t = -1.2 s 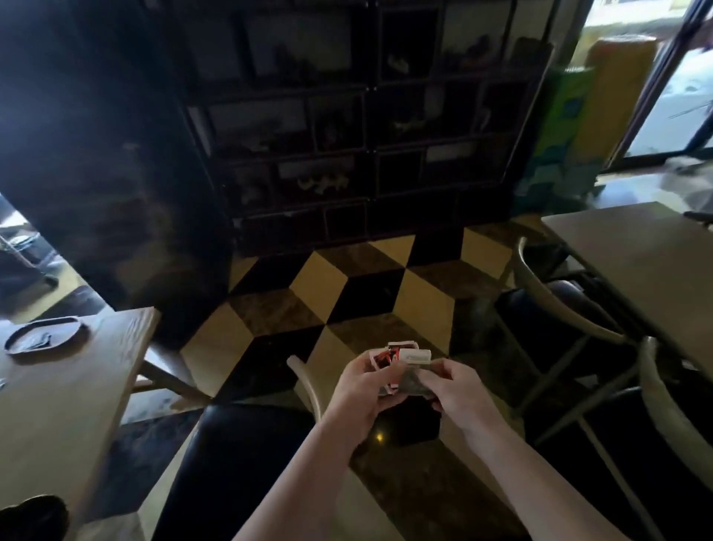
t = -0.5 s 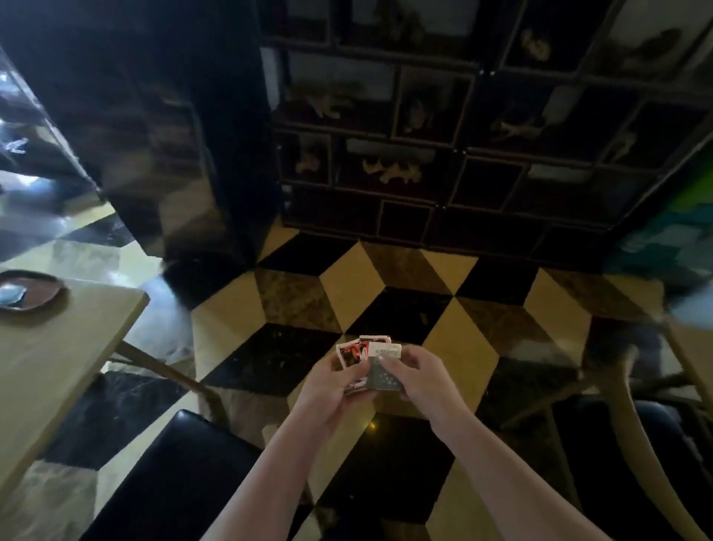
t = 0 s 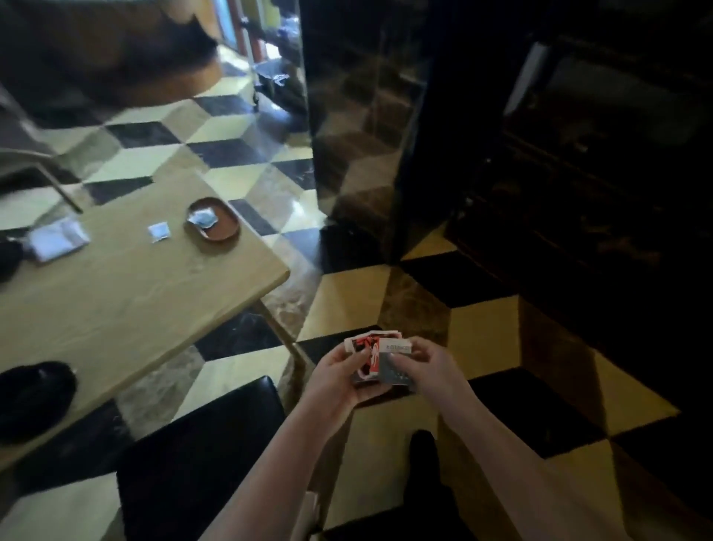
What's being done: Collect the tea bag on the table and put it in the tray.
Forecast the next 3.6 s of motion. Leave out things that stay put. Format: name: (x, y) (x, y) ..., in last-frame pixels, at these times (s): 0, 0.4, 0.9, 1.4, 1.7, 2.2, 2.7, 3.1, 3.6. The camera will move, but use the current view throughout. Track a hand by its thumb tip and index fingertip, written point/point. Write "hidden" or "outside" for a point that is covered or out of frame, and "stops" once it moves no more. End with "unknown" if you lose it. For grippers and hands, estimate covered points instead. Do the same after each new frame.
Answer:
stack of red and gray tea packets: (379, 357) (338, 284) (258, 262) (174, 257) (163, 257) (166, 263) (171, 240) (209, 217) (224, 221)
small white tea bag: (159, 231) (159, 231) (159, 231) (159, 231) (159, 231) (157, 231) (179, 215) (206, 208) (209, 218)
left hand: (369, 353)/(377, 346) (337, 276)/(331, 277) (263, 264)/(254, 263) (181, 257)/(171, 254) (169, 255)/(161, 256) (168, 259)/(165, 263) (182, 236)/(173, 236) (212, 215)/(211, 217) (217, 222)/(211, 228)
right hand: (386, 353)/(389, 349) (338, 276)/(338, 276) (257, 236)/(270, 247) (194, 236)/(192, 237) (165, 226)/(170, 231) (158, 232)/(168, 233) (183, 220)/(181, 218) (212, 208)/(215, 209) (217, 206)/(217, 208)

